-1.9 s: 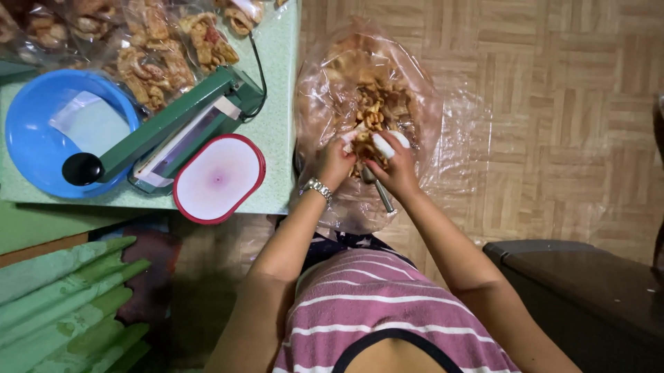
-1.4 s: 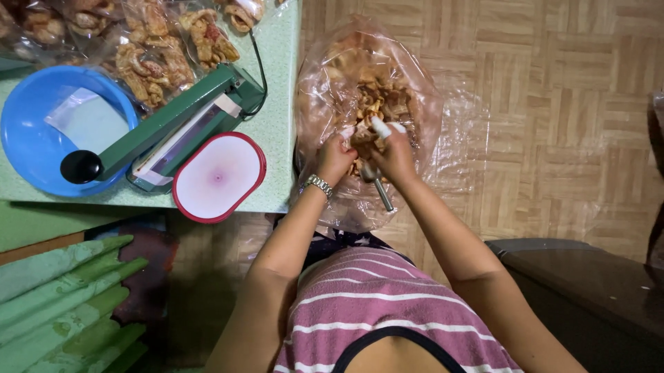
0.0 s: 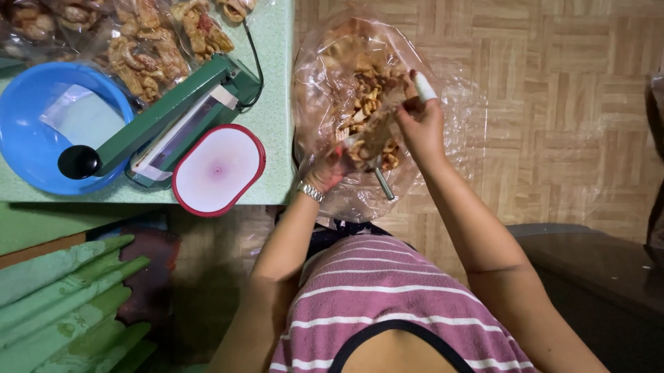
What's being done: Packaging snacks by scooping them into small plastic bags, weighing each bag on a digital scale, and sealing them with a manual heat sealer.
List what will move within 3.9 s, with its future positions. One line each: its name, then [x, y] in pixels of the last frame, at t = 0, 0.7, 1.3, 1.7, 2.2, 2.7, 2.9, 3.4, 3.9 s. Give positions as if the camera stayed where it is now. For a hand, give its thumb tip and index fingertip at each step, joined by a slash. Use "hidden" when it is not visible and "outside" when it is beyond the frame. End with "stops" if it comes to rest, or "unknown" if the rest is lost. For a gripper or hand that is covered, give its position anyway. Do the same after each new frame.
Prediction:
small clear plastic snack bag: [368, 140] [362, 140] [337, 138] [335, 143] [349, 146] [353, 147] [362, 147] [364, 158] [365, 161]
left hand: [339, 146]/[368, 131] [347, 151]/[341, 136] [320, 154]/[315, 142] [321, 158]/[315, 148] [333, 161]/[324, 155] [335, 162]/[331, 160] [343, 162]/[340, 161] [345, 171]/[346, 159] [350, 177]/[349, 154]
right hand: [396, 114]/[413, 79] [383, 135]/[403, 105] [374, 147]/[376, 140] [407, 142]/[406, 131] [395, 138]/[400, 138] [426, 119]/[451, 93] [419, 130]/[423, 124] [394, 165]/[402, 135] [393, 167]/[406, 121]

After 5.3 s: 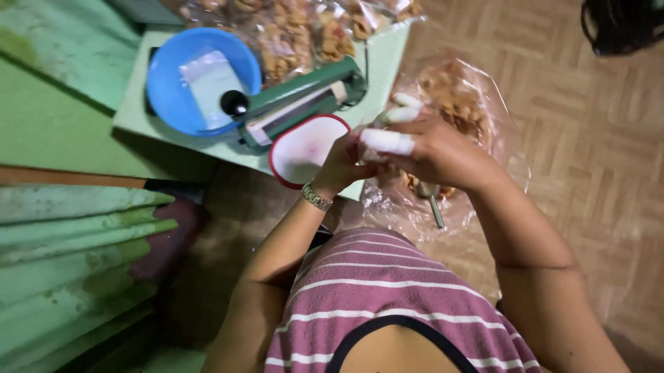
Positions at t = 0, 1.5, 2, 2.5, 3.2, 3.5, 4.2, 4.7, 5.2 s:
small clear plastic snack bag: [368, 150] [309, 142] [283, 149] [248, 146] [300, 128] [294, 122] [287, 121] [290, 117] [296, 125]
green heat sealer with black knob: [297, 99] [297, 99] [297, 99] [297, 99] [297, 99] [297, 99] [282, 91] [295, 89] [297, 94]
left hand: [386, 172]/[379, 121] [315, 127]/[306, 116] [254, 139]/[247, 136] [218, 148]/[204, 138] [263, 112]/[273, 95] [260, 110]/[267, 89] [235, 60]/[226, 76] [240, 61]/[231, 81] [243, 63]/[233, 79]
right hand: [386, 158]/[374, 147] [315, 131]/[320, 105] [295, 128]/[286, 116] [217, 99]/[217, 107] [284, 91]/[285, 90] [280, 80]/[281, 82] [284, 62]/[283, 48] [295, 126]/[309, 125] [298, 132]/[310, 121]

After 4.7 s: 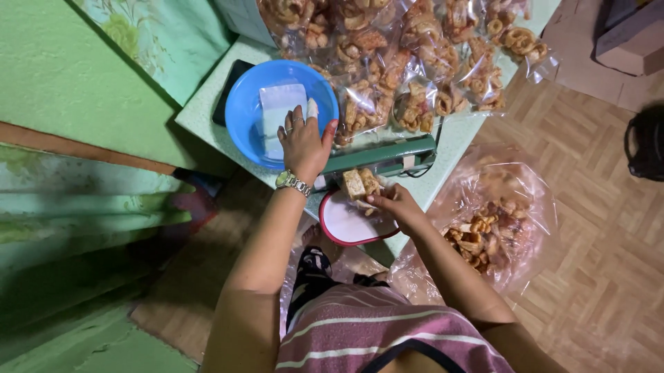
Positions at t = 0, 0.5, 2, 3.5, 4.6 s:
small clear plastic snack bag: [362, 184] [361, 189] outside hidden hidden
small clear plastic snack bag: hidden hidden hidden [473, 272] [436, 266]
metal scoop: [447, 276] [447, 276] [447, 276] hidden [458, 262]
left hand: [335, 122]/[315, 131] [341, 128]/[319, 132] [306, 156]/[305, 159] [462, 277]/[458, 266] [431, 270]/[424, 265]
right hand: [365, 197]/[374, 194] [364, 199]/[373, 185] [576, 6]/[590, 1] [480, 270]/[485, 260] [466, 286]/[483, 283]

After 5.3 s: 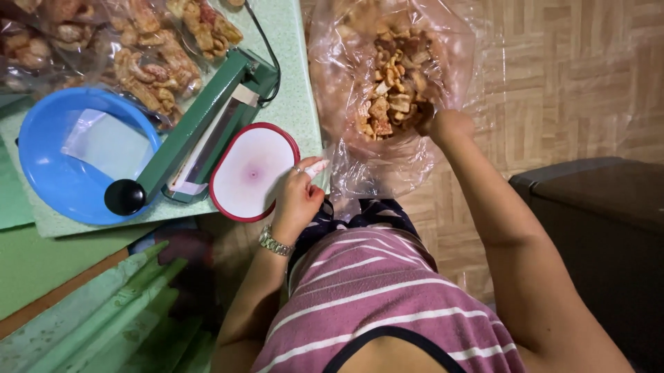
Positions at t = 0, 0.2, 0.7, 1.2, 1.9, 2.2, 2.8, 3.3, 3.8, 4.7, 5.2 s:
small clear plastic snack bag: [334, 186] [335, 189] [337, 197] [349, 194] [367, 183] [368, 179] [368, 159] [380, 149] [372, 131] [415, 105] [412, 109]
metal scoop: [423, 118] [416, 115] [413, 123] [409, 131] [395, 118] [401, 112] [391, 110] [385, 105] [410, 99] [452, 96] [456, 98]
left hand: [316, 190]/[323, 174] [315, 193]/[323, 176] [319, 198]/[326, 181] [329, 195]/[320, 199] [350, 180]/[343, 183] [351, 174]/[350, 169] [364, 138]/[366, 116] [376, 139]/[377, 119] [373, 132]/[371, 107] [408, 106]/[407, 97] [407, 107]/[407, 92]
right hand: [430, 126]/[440, 129] [423, 127]/[432, 126] [420, 134]/[427, 135] [413, 149]/[416, 161] [397, 136]/[403, 133] [399, 135]/[405, 133] [396, 127]/[402, 121] [390, 126]/[395, 118] [410, 122]/[413, 115] [481, 117]/[487, 117] [481, 118]/[496, 116]

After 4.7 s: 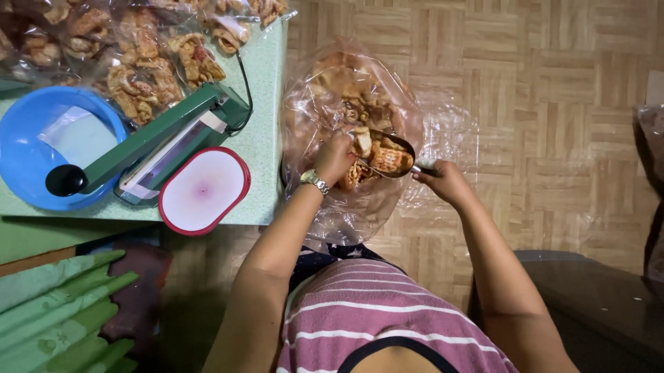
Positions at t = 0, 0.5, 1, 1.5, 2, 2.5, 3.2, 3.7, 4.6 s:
small clear plastic snack bag: [358, 157] [359, 161] [362, 164] [366, 163] [365, 162] [357, 159] [337, 154] [329, 146] [316, 151]
metal scoop: [391, 156] [385, 155] [382, 153] [380, 151] [380, 151] [368, 152] [386, 162] [359, 157] [349, 168]
left hand: [351, 157]/[352, 149] [354, 159]/[357, 147] [352, 157]/[354, 153] [358, 160]/[359, 154] [363, 146]/[364, 145] [354, 156]/[354, 154] [328, 159]/[326, 157] [321, 155]/[317, 156] [314, 150]/[318, 145]
right hand: [416, 179]/[422, 181] [407, 177]/[422, 179] [405, 171]/[412, 166] [402, 169]/[405, 164] [405, 163]/[405, 159] [396, 155]/[395, 159] [406, 179]/[410, 174] [372, 181]/[373, 167] [321, 170]/[322, 159]

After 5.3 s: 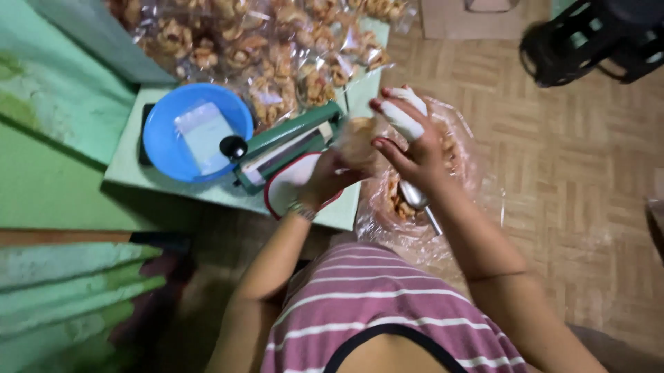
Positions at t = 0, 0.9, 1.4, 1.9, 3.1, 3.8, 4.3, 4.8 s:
small clear plastic snack bag: [358, 143] [296, 166] [296, 171] [301, 159] [308, 179] [303, 179] [265, 187] [266, 181]
left hand: [374, 174]/[366, 146] [317, 191]/[301, 173] [313, 190]/[305, 174] [311, 184]/[297, 159] [305, 164]/[301, 160] [295, 165]/[292, 159] [236, 184]/[224, 180] [224, 174]/[209, 158]
right hand: [375, 141]/[380, 104] [299, 190]/[309, 149] [298, 197]/[308, 150] [299, 187]/[311, 147] [305, 167]/[306, 142] [317, 161]/[310, 132] [262, 170]/[258, 158] [237, 138]/[239, 137]

